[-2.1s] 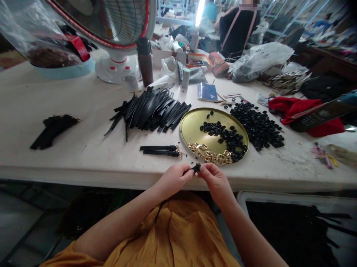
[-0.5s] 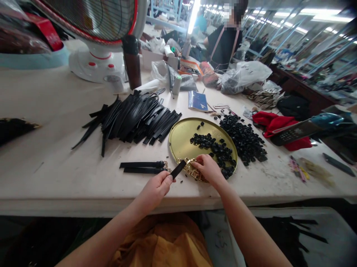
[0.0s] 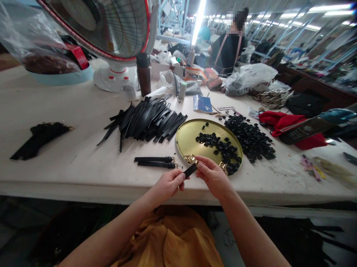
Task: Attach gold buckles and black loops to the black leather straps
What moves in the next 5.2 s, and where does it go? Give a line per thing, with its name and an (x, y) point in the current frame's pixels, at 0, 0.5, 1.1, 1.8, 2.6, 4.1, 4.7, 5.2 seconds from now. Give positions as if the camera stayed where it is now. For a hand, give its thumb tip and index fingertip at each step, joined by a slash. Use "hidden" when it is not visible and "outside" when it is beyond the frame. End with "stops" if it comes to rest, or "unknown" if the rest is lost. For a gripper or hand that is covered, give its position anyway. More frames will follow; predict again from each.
black leather strap: (190, 171) (185, 181) (188, 177) (187, 161) (178, 183) (176, 178) (180, 194) (178, 196)
gold buckle: (197, 163) (182, 186) (180, 177) hidden hidden (192, 176) (194, 188) (193, 191)
small black loop: hidden hidden hidden (217, 145) (187, 179) (182, 179) (183, 191) (183, 194)
left hand: (185, 175)/(186, 181) (184, 186)/(182, 191) (186, 180)/(179, 185) (186, 166)/(185, 171) (186, 181)/(186, 188) (181, 184)/(180, 182) (180, 195)/(183, 191) (180, 199)/(181, 203)
right hand: (198, 165)/(196, 159) (187, 182)/(187, 183) (187, 182)/(186, 185) (216, 145)/(218, 146) (190, 176)/(189, 175) (186, 175)/(189, 173) (187, 189)/(186, 189) (187, 191)/(186, 192)

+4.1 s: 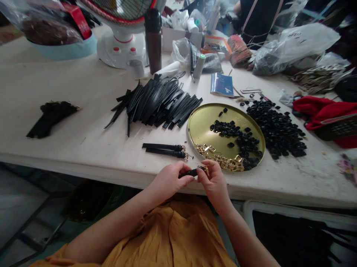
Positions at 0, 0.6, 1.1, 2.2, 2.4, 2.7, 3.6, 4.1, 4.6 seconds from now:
black leather strap: (189, 174) (192, 191) (190, 193) (189, 190) (187, 189) (178, 160) (166, 152) stops
black leather strap: hidden hidden hidden hidden hidden hidden (192, 136) (191, 182) (186, 194)
gold buckle: (205, 171) (207, 185) (206, 187) hidden hidden hidden (190, 156) hidden hidden
small black loop: (194, 173) (195, 186) (194, 189) (190, 186) (189, 186) (182, 158) hidden hidden hidden
left hand: (192, 179)/(191, 176) (191, 190)/(194, 186) (191, 195)/(191, 198) (191, 190)/(188, 197) (189, 189)/(186, 195) (180, 162)/(178, 164) (167, 146)/(172, 141) (205, 172)/(206, 175) (199, 169)/(203, 165)
right hand: (198, 169)/(201, 166) (199, 184)/(197, 184) (199, 186)/(197, 186) (193, 185)/(189, 180) (193, 182)/(189, 176) (185, 156)/(181, 156) (202, 143)/(191, 139) (198, 184)/(193, 182) (230, 144)/(229, 143)

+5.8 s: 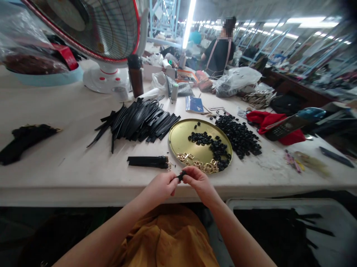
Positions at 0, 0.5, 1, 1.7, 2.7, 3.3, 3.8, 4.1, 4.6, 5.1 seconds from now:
black leather strap: (178, 177) (180, 180) (173, 160) (180, 163) (175, 176) (177, 172) (177, 174) (178, 176) (177, 181) (178, 182)
gold buckle: hidden hidden (191, 154) (184, 167) (183, 171) (173, 174) (174, 179) (175, 179) (176, 188) (174, 189)
left hand: (180, 179)/(177, 189) (179, 184)/(181, 177) (170, 164)/(170, 170) (184, 169)/(182, 170) (171, 180)/(173, 184) (174, 176)/(173, 181) (175, 180)/(172, 184) (177, 182)/(174, 189) (173, 187)/(171, 194) (172, 184)/(172, 197)
right hand: (185, 176)/(185, 171) (185, 176)/(186, 179) (191, 155)/(192, 156) (183, 165)/(183, 165) (184, 172)/(183, 168) (178, 172)/(178, 178) (177, 176)/(178, 179) (178, 178)/(180, 183) (179, 182)/(180, 186) (177, 184)/(179, 188)

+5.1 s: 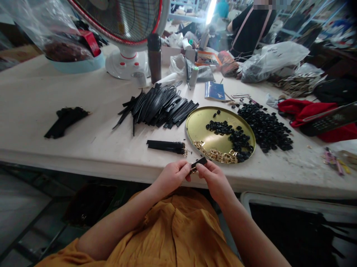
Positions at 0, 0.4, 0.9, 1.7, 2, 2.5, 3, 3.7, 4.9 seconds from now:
black leather strap: (197, 164) (196, 165) (198, 165) (196, 157) (201, 151) (194, 152) (196, 161) (193, 163) (205, 148)
gold buckle: (193, 170) (192, 169) (196, 170) (200, 156) (198, 152) hidden hidden hidden hidden
left hand: (191, 165)/(191, 177) (189, 166)/(187, 177) (194, 168)/(191, 177) (201, 158)/(199, 163) (203, 153)/(196, 157) (197, 154)/(194, 158) (198, 163)/(195, 168) (196, 165)/(193, 170) (208, 148)/(207, 153)
right hand: (197, 165)/(197, 170) (195, 167)/(197, 173) (198, 167)/(198, 169) (202, 158)/(203, 160) (204, 153)/(203, 159) (259, 143)/(256, 143) (248, 147)/(246, 148) (245, 146)/(239, 144) (232, 138)/(232, 139)

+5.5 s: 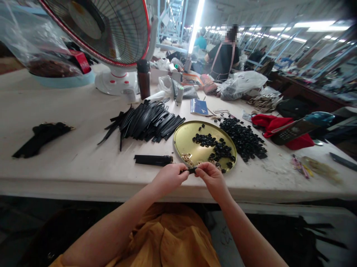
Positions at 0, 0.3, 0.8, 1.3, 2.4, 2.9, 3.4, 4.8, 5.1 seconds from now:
black leather strap: (190, 171) (187, 171) (182, 171) (188, 179) (180, 187) (180, 181) (183, 178) (183, 192) (181, 188)
gold buckle: hidden hidden (180, 172) (184, 176) (193, 183) (190, 180) (194, 178) (196, 192) (194, 186)
small black loop: (195, 170) (191, 171) (185, 171) hidden (184, 186) (181, 181) (186, 178) (185, 192) (183, 188)
left hand: (189, 172)/(187, 180) (189, 175)/(190, 176) (182, 173)/(181, 167) (185, 178)/(182, 176) (178, 191)/(179, 190) (182, 183)/(184, 183) (188, 180)/(188, 179) (182, 192)/(179, 204) (181, 189)/(177, 196)
right hand: (196, 170)/(198, 170) (194, 170)/(194, 168) (193, 165)/(188, 169) (188, 176)/(185, 178) (187, 182)/(188, 180) (187, 181)/(187, 177) (192, 176)/(190, 174) (188, 191)/(186, 191) (186, 188)/(187, 189)

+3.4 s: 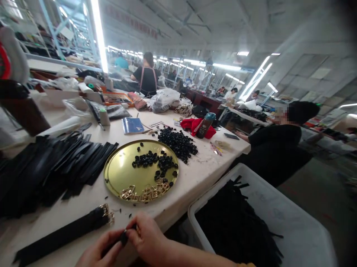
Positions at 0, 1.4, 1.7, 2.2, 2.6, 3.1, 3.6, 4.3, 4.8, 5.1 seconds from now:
black leather strap: (118, 241) outside outside (106, 263) (104, 265) outside outside (96, 266) outside outside
gold buckle: (136, 228) (135, 257) (131, 249) (127, 245) (127, 242) (132, 256) outside (122, 247) (125, 250) (128, 251)
small black loop: (124, 238) outside (115, 266) (110, 260) (108, 261) outside outside (102, 261) outside outside
left hand: (126, 240)/(129, 233) outside outside outside outside outside outside outside/(105, 266) outside outside
right hand: (131, 230)/(129, 227) (122, 266)/(121, 266) (120, 262)/(122, 262) (115, 253)/(112, 250) (113, 250)/(112, 247) outside/(115, 259) outside (105, 254)/(105, 247) (109, 260)/(105, 254) (110, 263)/(106, 253)

